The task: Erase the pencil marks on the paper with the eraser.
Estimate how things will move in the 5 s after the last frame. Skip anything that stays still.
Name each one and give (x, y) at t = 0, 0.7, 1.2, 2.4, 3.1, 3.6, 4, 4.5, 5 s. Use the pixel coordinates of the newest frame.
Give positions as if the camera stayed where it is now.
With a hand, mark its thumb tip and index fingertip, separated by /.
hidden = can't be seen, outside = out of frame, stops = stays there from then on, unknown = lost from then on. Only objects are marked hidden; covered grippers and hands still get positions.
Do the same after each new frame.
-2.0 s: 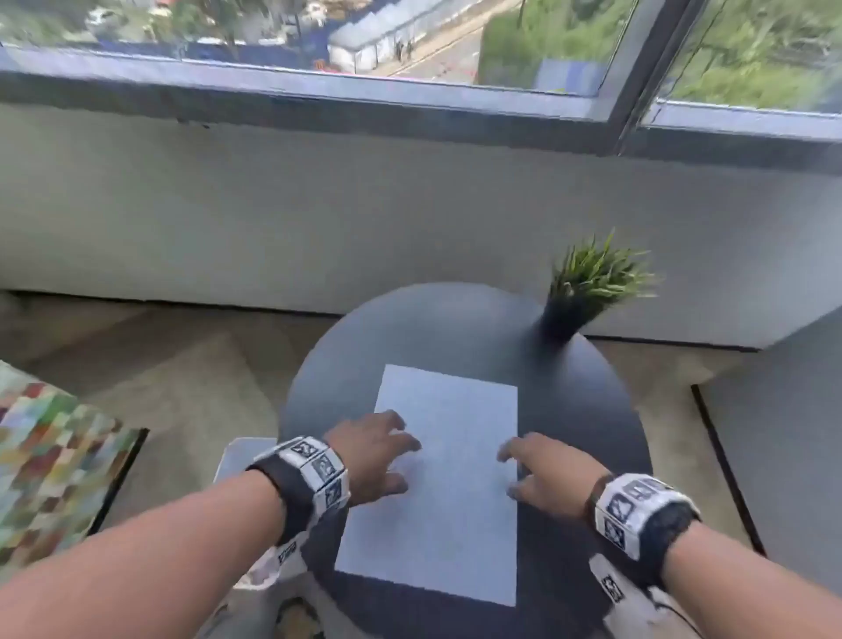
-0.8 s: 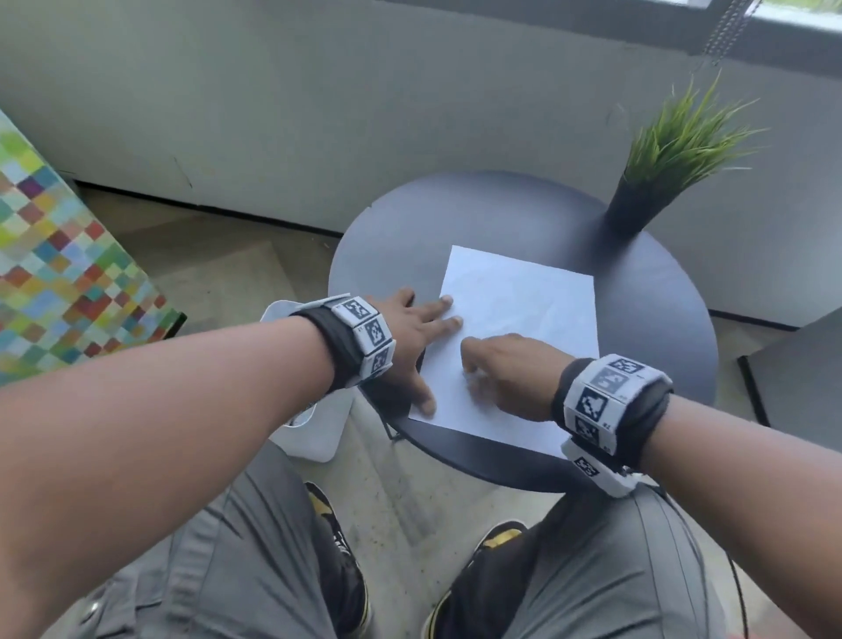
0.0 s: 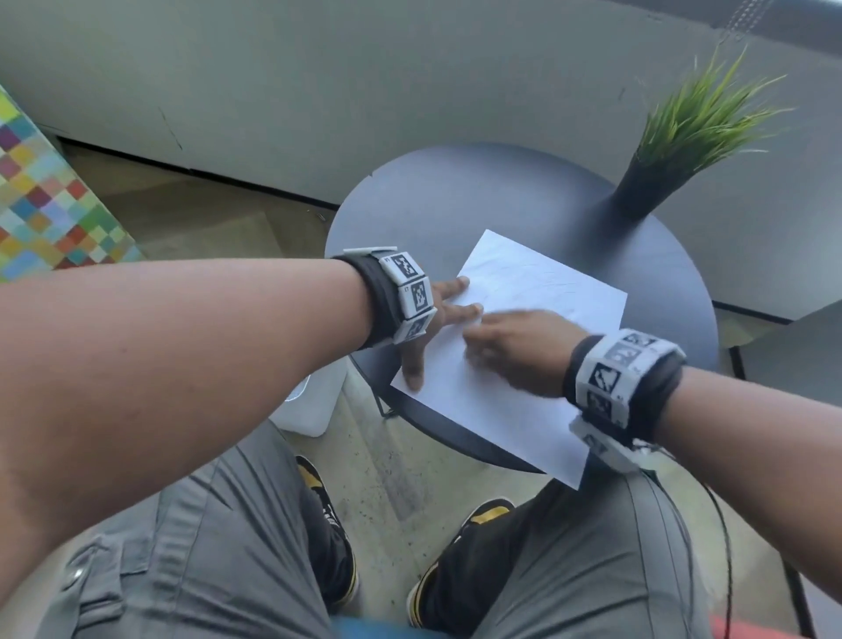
left hand: (419, 390)/(483, 304) (441, 409)/(480, 300) (444, 410)/(488, 301) (453, 414)/(505, 312) (481, 422)/(519, 327) (466, 423)/(519, 328) (461, 424)/(517, 329) (460, 427)/(520, 329) (460, 434)/(521, 336)
right hand: (473, 354)/(465, 356) (469, 403)/(462, 401) (484, 364)/(471, 363) (523, 358)/(504, 354) (510, 398)/(499, 396) (508, 387)/(486, 379) (496, 410)/(483, 405) (505, 420)/(487, 413) (522, 370)/(511, 364)

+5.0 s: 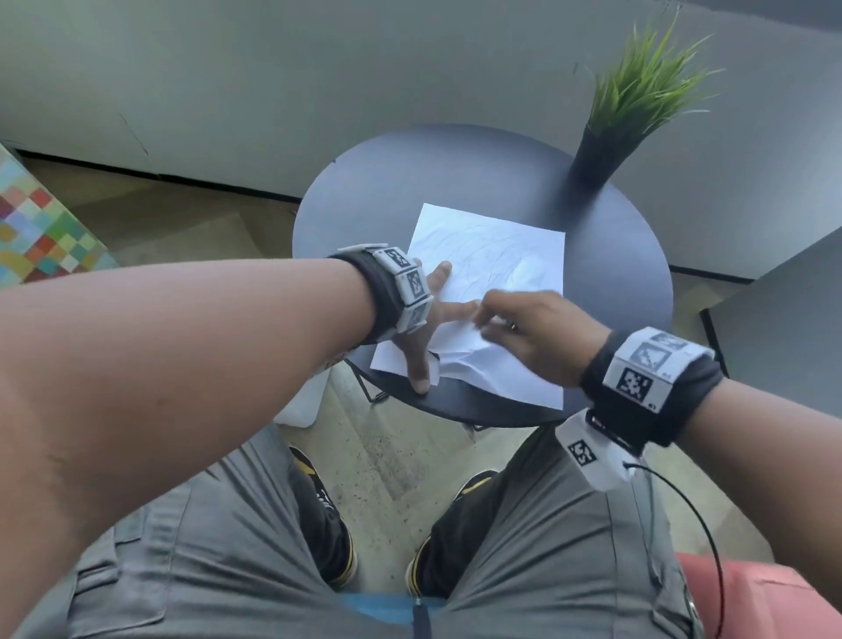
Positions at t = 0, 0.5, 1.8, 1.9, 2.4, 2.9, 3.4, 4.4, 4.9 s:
left hand: (432, 396)/(486, 303) (447, 389)/(477, 294) (430, 397)/(479, 293) (431, 395)/(476, 294) (453, 395)/(480, 297) (458, 402)/(498, 297) (458, 404)/(498, 299) (455, 412)/(499, 299) (452, 411)/(496, 298)
right hand: (484, 331)/(475, 326) (474, 377)/(469, 375) (481, 362)/(470, 363) (509, 335)/(490, 331) (500, 354)/(481, 343) (509, 366)/(493, 354) (490, 379)/(480, 372) (489, 409)/(479, 403) (508, 389)/(500, 377)

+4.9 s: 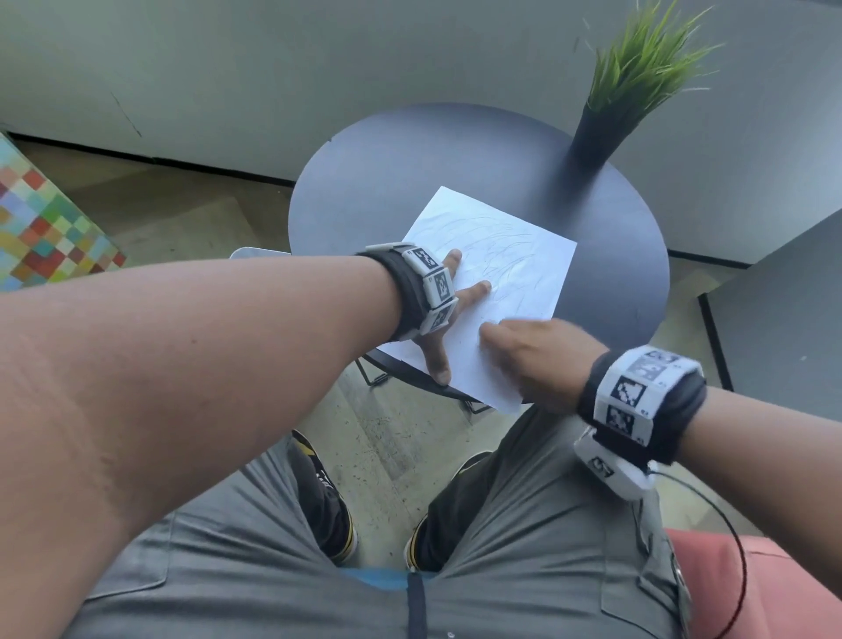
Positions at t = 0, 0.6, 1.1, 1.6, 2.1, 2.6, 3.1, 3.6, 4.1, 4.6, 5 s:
white sheet of paper with pencil marks: (475, 294) (474, 295) (474, 295) (475, 295) (475, 294) (473, 296) (463, 294) stops
small white eraser: hidden hidden hidden hidden hidden (547, 307) (539, 304) (530, 301) hidden hidden hidden
left hand: (448, 388)/(493, 277) (482, 389)/(499, 280) (480, 393)/(500, 280) (480, 394)/(501, 280) (480, 394)/(496, 278) (462, 387)/(501, 288) (476, 382)/(493, 283) (488, 359)/(493, 281) (472, 376)/(494, 276) stops
right hand: (503, 365)/(496, 354) (492, 386)/(485, 378) (511, 359)/(504, 356) (519, 338)/(519, 336) (502, 341)/(492, 337) (541, 309)/(534, 311) (492, 351)/(490, 352) (522, 306)/(521, 308) (509, 323)/(500, 322) (487, 355)/(476, 352) (521, 317)/(516, 316)

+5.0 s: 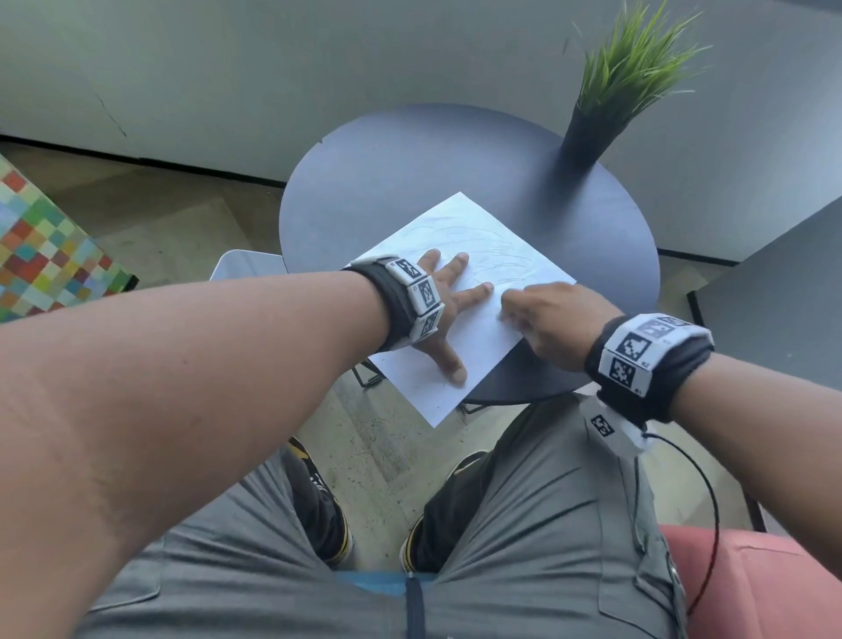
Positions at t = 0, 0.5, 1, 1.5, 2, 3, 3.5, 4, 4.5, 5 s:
white sheet of paper with pencil marks: (451, 300) (447, 300) (447, 300) (447, 301) (447, 301) (448, 318) stops
left hand: (467, 381)/(491, 278) (469, 386)/(489, 279) (467, 385)/(488, 279) (468, 383)/(487, 278) (468, 386)/(487, 279) (459, 380)/(471, 274) stops
right hand: (514, 318)/(509, 317) (491, 366)/(489, 366) (498, 376)/(498, 376) (511, 326)/(516, 326) (490, 366)/(484, 358) (480, 352)/(477, 352) (498, 305)/(492, 303) (470, 343)/(461, 342) (487, 319)/(478, 318) (495, 329)/(489, 328)

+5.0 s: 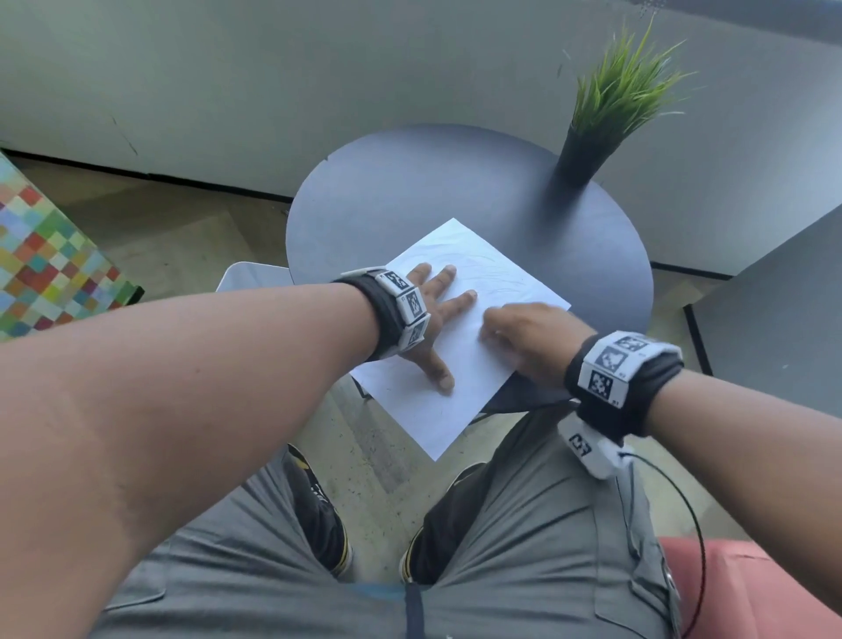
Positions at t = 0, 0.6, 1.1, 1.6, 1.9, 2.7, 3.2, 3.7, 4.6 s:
left hand: (453, 389)/(473, 287) (479, 374)/(470, 301) (474, 387)/(490, 294) (456, 387)/(495, 294) (456, 389)/(494, 286) (454, 388)/(499, 286) (454, 389)/(499, 289) (455, 388)/(502, 288) (461, 389)/(501, 289)
right hand: (494, 339)/(488, 337) (540, 323)/(535, 324) (517, 338)/(511, 334) (485, 344)/(485, 342) (484, 337)/(480, 333) (508, 310)/(503, 306) (503, 334)/(495, 329) (506, 346)/(499, 344) (536, 307)/(535, 312)

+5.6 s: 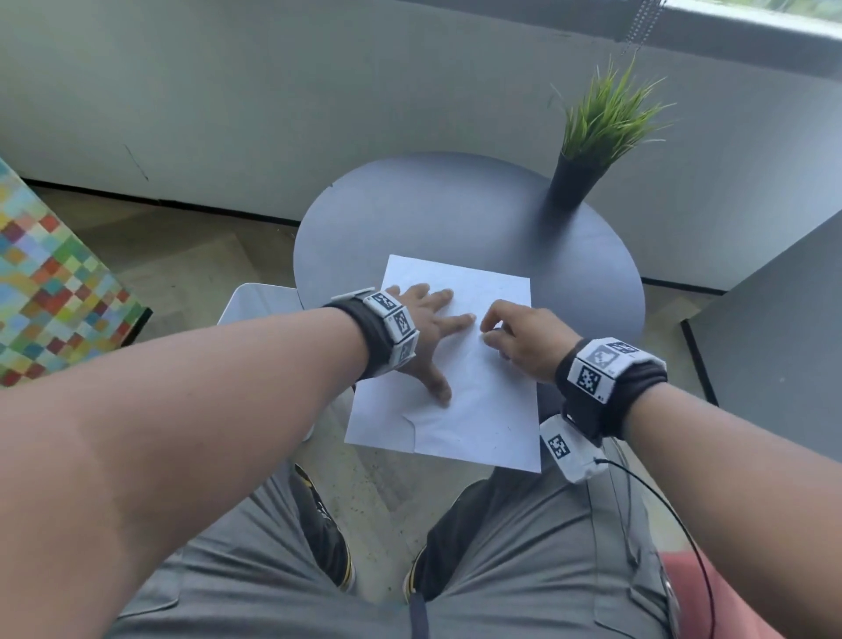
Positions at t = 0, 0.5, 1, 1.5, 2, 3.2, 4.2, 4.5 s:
left hand: (457, 402)/(470, 313) (453, 412)/(471, 308) (451, 412)/(470, 307) (452, 410)/(470, 308) (453, 413)/(471, 308) (444, 403)/(455, 300) stops
right hand: (486, 334)/(484, 332) (475, 357)/(466, 353) (470, 380)/(462, 377) (481, 343)/(476, 337) (469, 383)/(469, 385) (460, 355)/(454, 351) (441, 348)/(424, 342) (451, 341)/(449, 340)

